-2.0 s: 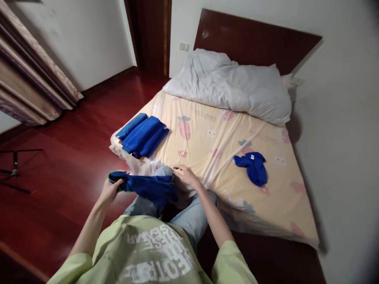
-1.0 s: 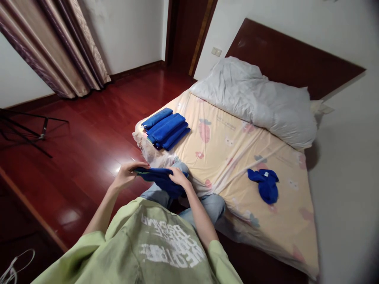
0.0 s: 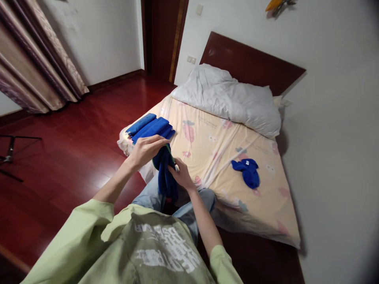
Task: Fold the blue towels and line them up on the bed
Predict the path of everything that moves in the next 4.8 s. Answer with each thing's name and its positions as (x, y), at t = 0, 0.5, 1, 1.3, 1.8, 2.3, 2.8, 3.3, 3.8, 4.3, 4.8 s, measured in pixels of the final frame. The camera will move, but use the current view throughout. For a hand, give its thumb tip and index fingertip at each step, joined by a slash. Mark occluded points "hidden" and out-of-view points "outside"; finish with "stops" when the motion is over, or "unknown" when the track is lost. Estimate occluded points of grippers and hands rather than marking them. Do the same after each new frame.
blue towel with green trim: (165, 170) (167, 160) (156, 151) (158, 153) (184, 156) (215, 145) (222, 150) (221, 141) (224, 137) (203, 156) (202, 157)
left hand: (163, 143)/(170, 144) (164, 133)/(167, 130) (158, 127)/(162, 123) (156, 121)/(159, 118) (152, 113)/(155, 115) unknown
right hand: (170, 166)/(168, 164) (181, 183)/(184, 182) (179, 200)/(177, 195) (184, 198)/(183, 199) (250, 175)/(248, 173) (318, 167)/(316, 168) (320, 173)/(323, 177) (303, 147)/(303, 152) (282, 171)/(281, 169) (232, 194)/(230, 192) (231, 197)/(228, 195)

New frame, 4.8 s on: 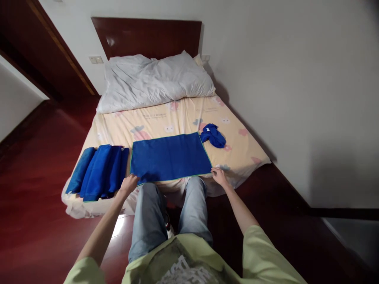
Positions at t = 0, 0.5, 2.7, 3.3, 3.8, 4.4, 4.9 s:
left hand: (137, 180)/(140, 180) (175, 182)/(170, 171) (176, 232)/(180, 232) (165, 143)/(167, 144) (169, 140)/(169, 137) (170, 136)/(169, 136) (172, 133)/(170, 132)
right hand: (213, 172)/(210, 172) (204, 150)/(203, 146) (174, 180)/(175, 181) (176, 182)/(175, 182) (175, 182)/(175, 181) (175, 179)/(175, 180) (176, 178)/(175, 181)

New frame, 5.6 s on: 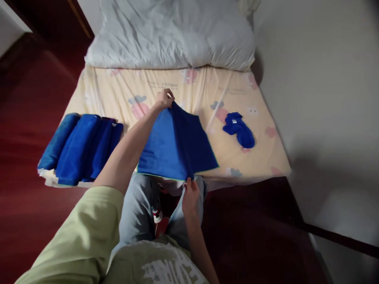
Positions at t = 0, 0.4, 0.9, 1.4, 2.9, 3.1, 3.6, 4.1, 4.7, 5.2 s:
blue towel with green trim: (178, 144) (192, 140) (173, 109) hidden hidden hidden (141, 169) hidden (156, 214) (176, 104)
left hand: (176, 100)/(175, 97) (140, 68)/(134, 57) unknown

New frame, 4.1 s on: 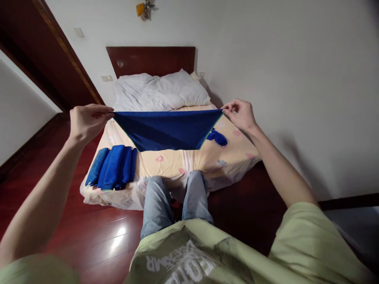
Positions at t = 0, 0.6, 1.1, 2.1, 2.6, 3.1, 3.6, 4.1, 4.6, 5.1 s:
blue towel with green trim: (169, 129) (172, 158) (171, 122) (172, 155) (172, 154) (172, 156) (172, 157) stops
left hand: (114, 114)/(112, 111) (134, 139)/(132, 138) (138, 125)/(141, 125) (151, 170)/(149, 169) (150, 171)/(149, 171) (148, 174)/(148, 174) (150, 173)/(149, 175) (153, 148)/(151, 150) (151, 146)/(150, 146) (153, 147)/(152, 147)
right hand: (220, 111)/(228, 112) (206, 133)/(209, 133) (203, 121)/(201, 122) (194, 160)/(196, 160) (195, 162)/(196, 161) (197, 163)/(198, 164) (196, 164)/(197, 162) (188, 144)/(189, 143) (188, 141)/(189, 142) (185, 139)/(187, 140)

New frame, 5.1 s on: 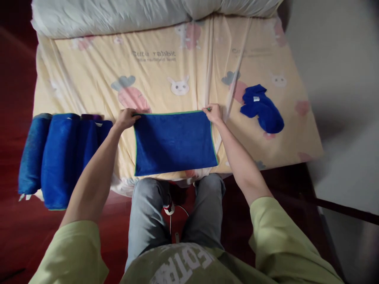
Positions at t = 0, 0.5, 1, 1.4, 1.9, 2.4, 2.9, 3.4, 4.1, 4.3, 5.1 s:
blue towel with green trim: (175, 143) (174, 141) (172, 138) stops
left hand: (141, 118)/(139, 118) (139, 116)/(137, 113) (164, 124)/(160, 113) (163, 148)/(163, 135) (132, 186)/(138, 174) (132, 186)/(132, 176) (139, 175)/(138, 165) (133, 172)/(136, 161) (135, 162)/(134, 161) (137, 162)/(135, 162) (135, 165)/(138, 159)
right hand: (201, 109)/(203, 110) (204, 107)/(205, 108) (183, 122)/(183, 112) (188, 141)/(187, 128) (216, 177)/(213, 165) (223, 184)/(219, 179) (218, 171)/(215, 164) (215, 161)/(208, 155) (213, 159)/(210, 153) (214, 161)/(209, 153) (215, 156)/(209, 152)

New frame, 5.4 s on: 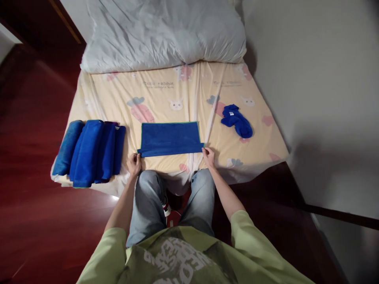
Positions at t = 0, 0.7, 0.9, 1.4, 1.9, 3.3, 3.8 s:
blue towel with green trim: (171, 139) (171, 139) (171, 139) (170, 139) (170, 138) (170, 142) (172, 149)
left hand: (139, 154)/(140, 156) (140, 154)/(140, 155) (140, 154)/(140, 154) (140, 154)/(139, 153) (151, 157)/(149, 150) (146, 160)/(154, 153) (141, 167)/(146, 162)
right hand: (203, 149)/(202, 150) (203, 148)/(203, 149) (203, 148)/(202, 149) (202, 149)/(202, 150) (194, 153)/(191, 146) (199, 157)/(191, 149) (204, 164)/(199, 157)

